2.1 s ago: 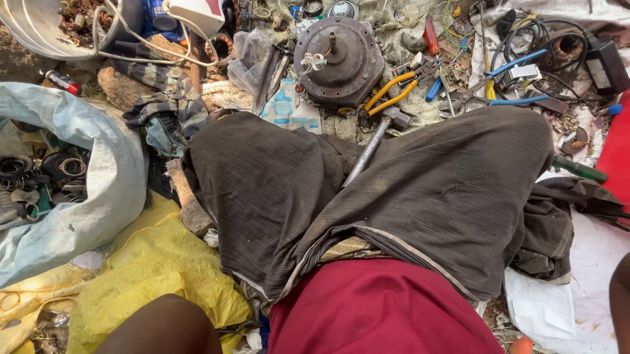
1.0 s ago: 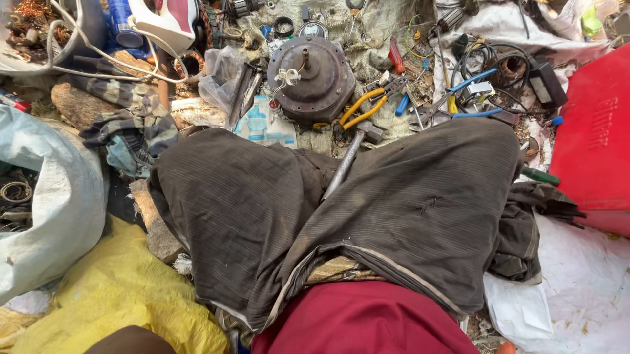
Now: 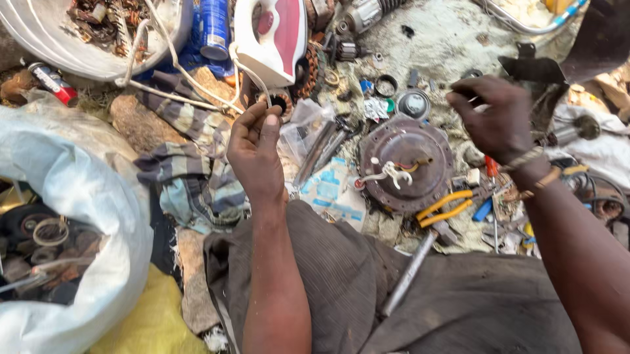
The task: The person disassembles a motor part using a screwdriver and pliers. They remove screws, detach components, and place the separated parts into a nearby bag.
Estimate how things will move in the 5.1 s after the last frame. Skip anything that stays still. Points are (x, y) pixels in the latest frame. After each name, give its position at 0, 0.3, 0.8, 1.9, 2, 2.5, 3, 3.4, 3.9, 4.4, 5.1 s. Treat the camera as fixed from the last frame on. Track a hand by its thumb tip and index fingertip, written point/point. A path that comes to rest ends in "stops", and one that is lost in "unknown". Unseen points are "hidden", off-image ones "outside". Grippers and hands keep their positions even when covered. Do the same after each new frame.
round brown motor housing: (406, 165) (406, 165) (406, 165) (406, 165) (406, 165) (430, 180) (425, 169) (425, 165) (433, 158) (433, 164) (415, 167)
blue-handled metal snips: (532, 216) (532, 216) (532, 216) (532, 216) (532, 216) (532, 216) (532, 216) (530, 211) (589, 213) (512, 277) (451, 219)
white plastic connector with wires: (395, 175) (395, 175) (395, 175) (395, 175) (395, 175) (425, 195) (413, 174) (412, 173) (417, 174) (425, 166) (411, 169)
left hand: (273, 113)/(263, 100) (262, 85)/(254, 74) (265, 82)/(253, 69) (242, 65)/(231, 58) (261, 71)/(253, 63) (420, 195)/(416, 165) (398, 175)/(404, 160) (405, 182)/(403, 164) (409, 192)/(410, 148) (420, 175)/(415, 151) (416, 185)/(416, 146)
right hand: (452, 98)/(457, 90) (382, 53)/(375, 45) (360, 76)/(360, 70) (422, 237)/(423, 225) (443, 271)/(443, 263) (447, 252)/(444, 242) (465, 205)/(474, 195) (526, 222)/(526, 193) (617, 232)/(620, 225) (488, 295)/(466, 243) (441, 237)/(447, 244)

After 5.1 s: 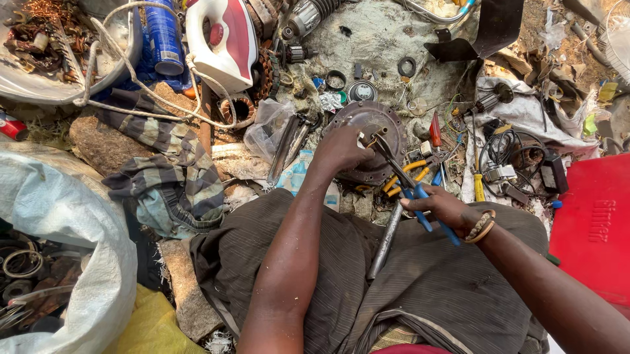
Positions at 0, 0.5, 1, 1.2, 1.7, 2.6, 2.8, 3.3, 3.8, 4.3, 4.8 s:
blue-handled metal snips: (408, 182) (402, 178) (395, 186) (391, 185) (381, 195) (447, 172) (447, 176) (478, 129) (465, 173) stops
blue-handled screwdriver: (438, 177) (438, 177) (438, 177) (438, 177) (438, 177) (438, 177) (438, 177) (438, 177) (438, 177) (438, 177) (453, 164)
yellow-handled pliers: (413, 174) (413, 174) (413, 174) (413, 174) (413, 174) (413, 174) (413, 174) (413, 174) (413, 174) (413, 174) (397, 168)
white plastic connector with wires: (362, 142) (360, 142) (328, 117) (338, 122) (354, 132) outside outside hidden hidden hidden hidden
small cylindrical capacitor: hidden hidden (333, 158) (345, 166) hidden hidden hidden hidden hidden hidden hidden
left hand: (372, 158)/(364, 123) (372, 159)/(361, 127) (354, 116)/(345, 129) (362, 124)/(357, 131) (378, 139)/(379, 138) outside outside (309, 263)/(303, 258) (325, 169)/(321, 166) (324, 162)/(317, 162) (336, 179)/(323, 153)
right hand: (404, 202)/(411, 208) (397, 187)/(409, 203) (395, 217)/(418, 184) (397, 212)/(421, 174) (386, 214)/(400, 187) (429, 158)/(441, 149) (447, 147)/(440, 149) (463, 158)/(490, 136) (451, 165)/(465, 150) (413, 162)/(414, 151) (416, 166)/(413, 167)

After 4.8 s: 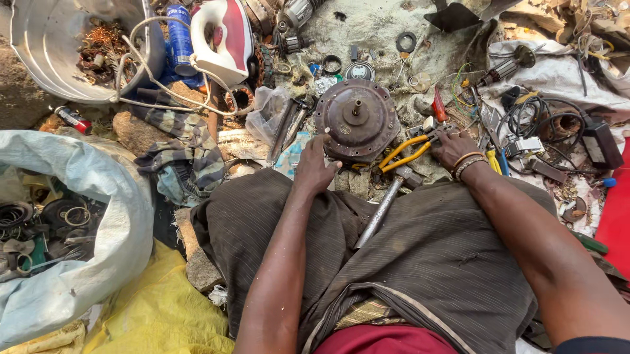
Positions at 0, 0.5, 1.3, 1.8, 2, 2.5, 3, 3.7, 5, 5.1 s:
round brown motor housing: (356, 119) (346, 124) (342, 118) (342, 119) (341, 117) (325, 122) (335, 137) (338, 121) (343, 132) (343, 132)
blue-handled screwdriver: (450, 142) (470, 122) (421, 110) (421, 111) (409, 120) (388, 122) (401, 124) (419, 128) (407, 123) (406, 121)
yellow-handled pliers: (409, 150) (390, 160) stops
left hand: (340, 162)/(327, 137) (350, 148)/(326, 115) (354, 144)/(327, 109) (354, 144)/(328, 110) (354, 143)/(328, 108) (350, 143)/(317, 107) (368, 153)/(333, 115) (369, 151)/(334, 110) (304, 169)/(299, 168) (302, 172)/(297, 168)
right hand: (438, 149)/(436, 151) (507, 100)/(485, 109) (458, 81)/(434, 97) (456, 82)/(437, 97) (433, 90)/(421, 107) (376, 86)/(364, 104) unknown

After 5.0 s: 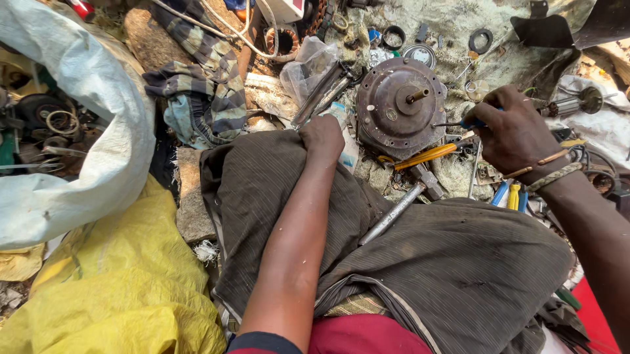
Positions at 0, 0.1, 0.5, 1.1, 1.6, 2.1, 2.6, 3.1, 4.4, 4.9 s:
blue-handled screwdriver: (471, 124) (468, 121) (486, 128) (464, 110) (483, 95) (504, 113) (472, 116) (478, 135) (441, 136) (441, 144)
small cylindrical capacitor: hidden hidden (55, 70) (11, 131) stops
left hand: (328, 132)/(323, 129) (326, 135)/(321, 128) (117, 101)/(35, 83) (352, 131)/(350, 127) (409, 132)/(418, 123) (420, 119)/(406, 122) (349, 112)/(343, 123) (361, 111)/(348, 123) (356, 103)/(350, 116) (359, 103)/(349, 115)
right hand: (467, 123)/(476, 113) (466, 122)/(483, 114) (485, 120)/(511, 136) (450, 120)/(464, 98) (450, 122)/(472, 96) (475, 123)/(486, 116) (453, 122)/(453, 124) (455, 143)/(494, 124) (461, 112)/(450, 131) (463, 126)/(448, 142)

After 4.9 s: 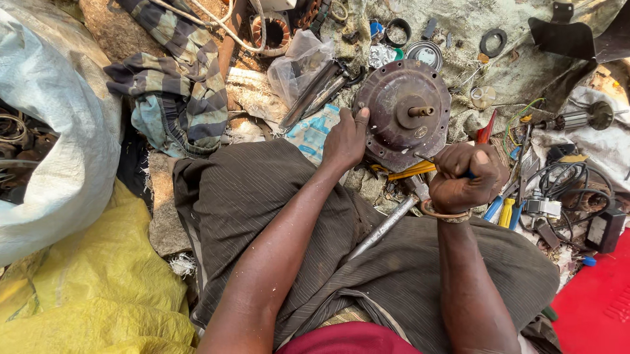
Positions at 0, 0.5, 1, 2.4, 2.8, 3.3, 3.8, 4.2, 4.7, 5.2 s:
round brown motor housing: (405, 115) (396, 113) (398, 116) (403, 109) (400, 111) (403, 111) (406, 115) (406, 115) (406, 113) (419, 129)
blue-handled screwdriver: (461, 171) (457, 155) (455, 162) (526, 185) (523, 182) (526, 182) (528, 177) (526, 174) (526, 188) (529, 196)
left hand: (365, 111)/(351, 121) (359, 112)/(347, 109) (364, 114)/(349, 107) (423, 149)/(416, 143) (417, 145)/(410, 145) (419, 146)/(422, 142) (282, 125)/(306, 142) (61, 164)/(43, 130) (370, 93)/(362, 87) (411, 167)/(404, 144)
right hand: (488, 155)/(468, 169) (448, 155)/(471, 146) (454, 165)/(464, 155) (520, 187)/(534, 191) (516, 185)/(530, 187) (519, 185)/(531, 187) (524, 181)/(537, 183) (521, 187)/(534, 189) (527, 187)/(545, 189) (528, 192)/(562, 185)

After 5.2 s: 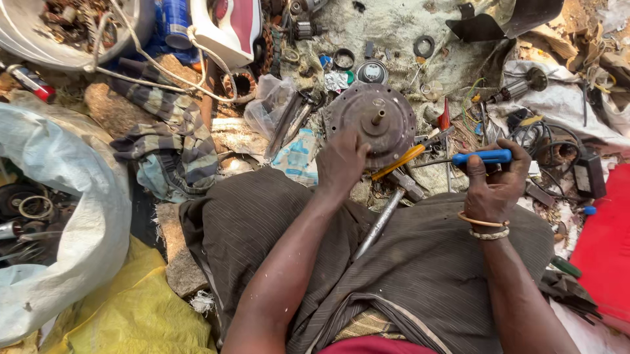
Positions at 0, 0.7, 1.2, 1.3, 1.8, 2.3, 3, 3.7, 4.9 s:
round brown motor housing: (373, 125) (372, 121) (372, 120) (371, 120) (373, 120) (371, 115) (376, 118) (370, 117) (363, 116)
blue-handled screwdriver: (474, 157) (444, 146) (445, 141) (438, 143) (427, 135) (438, 136) (420, 138) (485, 172) (479, 161)
left hand: (374, 159)/(362, 140) (386, 168)/(371, 107) (387, 168)/(371, 107) (387, 168)/(371, 106) (384, 169)/(373, 106) (387, 163)/(373, 101) (382, 166)/(376, 103) (398, 147)/(397, 142) (394, 141)/(389, 134)
right hand: (472, 154)/(499, 142) (435, 148)/(462, 134) (445, 137)/(458, 132) (458, 130)/(450, 137) (451, 115)/(443, 137) (459, 120)/(442, 142) (426, 140)/(426, 131) (490, 164)/(496, 161) (486, 158)/(492, 157)

